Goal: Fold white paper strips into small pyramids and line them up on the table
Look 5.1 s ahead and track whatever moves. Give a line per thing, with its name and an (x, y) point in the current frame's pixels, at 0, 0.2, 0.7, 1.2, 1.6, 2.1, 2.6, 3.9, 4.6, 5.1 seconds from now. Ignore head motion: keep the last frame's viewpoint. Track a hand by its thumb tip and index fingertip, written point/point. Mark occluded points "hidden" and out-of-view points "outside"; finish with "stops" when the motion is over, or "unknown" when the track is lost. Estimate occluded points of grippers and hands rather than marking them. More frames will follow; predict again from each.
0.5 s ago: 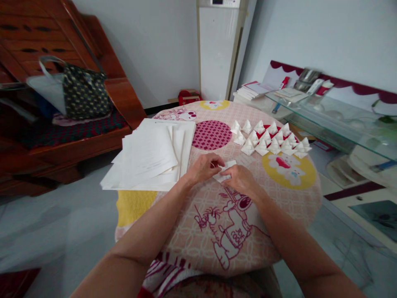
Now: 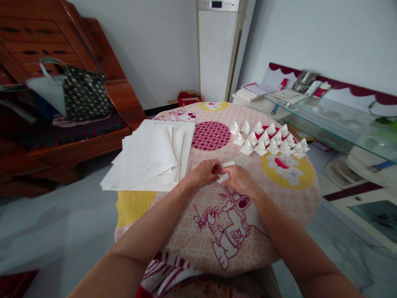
left hand: (215, 178)/(220, 173) (216, 178)/(219, 174) (217, 177)/(219, 173) (215, 176)/(221, 175) (218, 175)/(220, 175) (216, 178)/(221, 181) (214, 183)/(221, 187) (215, 181)/(223, 182) stops
right hand: (223, 183)/(219, 176) (229, 185)/(225, 177) (229, 184)/(225, 184) (230, 179)/(226, 180) (236, 177)/(233, 181) (229, 168)/(228, 171) (224, 166)/(224, 170) stops

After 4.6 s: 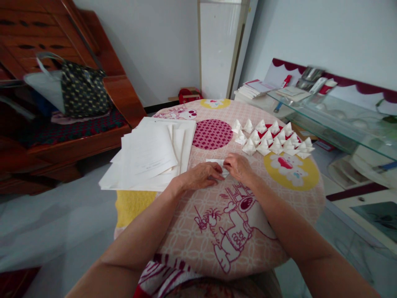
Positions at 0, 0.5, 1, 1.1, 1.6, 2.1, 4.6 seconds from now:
right hand: (225, 165)/(224, 169) (225, 163)/(224, 168) (227, 166)/(224, 171) (227, 166)/(225, 172) (231, 163)/(228, 165) (231, 171)/(230, 168) (229, 162)/(225, 162)

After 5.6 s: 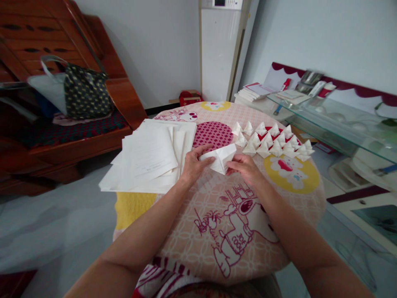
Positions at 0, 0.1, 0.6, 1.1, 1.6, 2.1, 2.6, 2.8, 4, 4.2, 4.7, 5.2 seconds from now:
small folded white paper: (220, 158) (222, 159) (219, 170) (220, 171) (223, 169) (224, 172) (223, 171) (223, 171) (223, 171) stops
left hand: (216, 158)/(213, 146) (218, 160)/(215, 148) (220, 162)/(213, 170) (219, 166)/(215, 164) (219, 168)/(215, 169) (220, 167)/(220, 166) (214, 170)/(215, 167) (213, 171)/(215, 168) (212, 175)/(217, 179) (216, 178)/(220, 173) (218, 182)/(221, 178) (218, 182)/(220, 178)
right hand: (226, 163)/(223, 161) (222, 166)/(221, 166) (222, 176)/(221, 176) (221, 177)/(222, 178) (218, 172)/(221, 177) (228, 167)/(228, 168) (229, 167)/(223, 164) (229, 167)/(225, 167) (231, 170)/(231, 177) (232, 171)/(233, 178) (226, 165)/(223, 158) (235, 163)/(227, 157)

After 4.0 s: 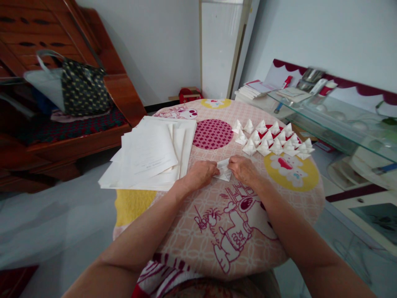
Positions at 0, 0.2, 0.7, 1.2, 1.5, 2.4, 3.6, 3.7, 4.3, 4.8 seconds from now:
small folded white paper: (223, 169) (224, 169) (225, 169) (226, 168) (224, 170) (219, 170) (223, 171) (223, 170) (224, 160) (219, 171)
left hand: (212, 173)/(217, 177) (216, 176)/(220, 171) (218, 180)/(221, 176) (218, 180)/(220, 176) (218, 179)/(220, 174) (207, 173)/(204, 175) (215, 166)/(215, 165) (216, 164)/(215, 163) (209, 161)/(218, 158) (206, 177)/(211, 177)
right hand: (231, 168)/(231, 175) (232, 169)/(233, 176) (226, 163)/(223, 156) (235, 161)/(227, 155) (227, 162)/(222, 163) (225, 168)/(224, 172) (233, 169)/(235, 170) (233, 170)/(235, 171) (236, 160)/(232, 161) (231, 177)/(228, 182)

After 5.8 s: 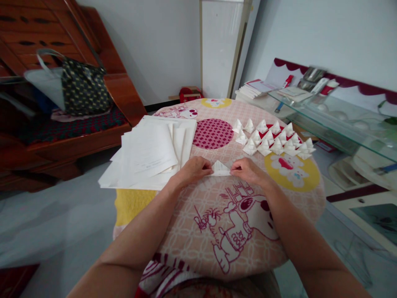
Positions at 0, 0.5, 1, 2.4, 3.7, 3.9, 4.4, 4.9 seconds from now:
left hand: (211, 171)/(209, 175) (210, 170)/(208, 173) (208, 171)/(208, 173) (205, 172)/(207, 173) (205, 171)/(208, 173) (206, 171)/(210, 169) (217, 174)/(220, 157) (198, 174)/(214, 160)
right hand: (232, 173)/(233, 177) (230, 170)/(232, 174) (230, 170)/(230, 173) (227, 172)/(226, 172) (226, 170)/(225, 171) (222, 174)/(222, 174) stops

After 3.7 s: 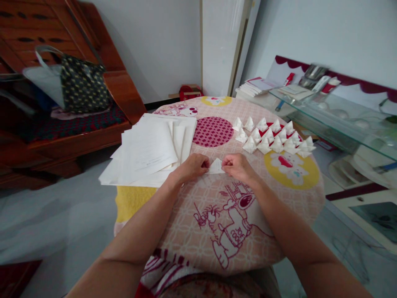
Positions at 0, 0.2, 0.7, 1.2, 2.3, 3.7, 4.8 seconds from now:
small folded white paper: (216, 167) (216, 167) (217, 166) (215, 167) (228, 161) (224, 166) (222, 175)
left hand: (205, 169)/(207, 171) (206, 169)/(210, 167) (217, 172)/(220, 155) (198, 172)/(214, 158) (222, 161)/(218, 161) (222, 166)/(219, 161) (220, 176)/(219, 177)

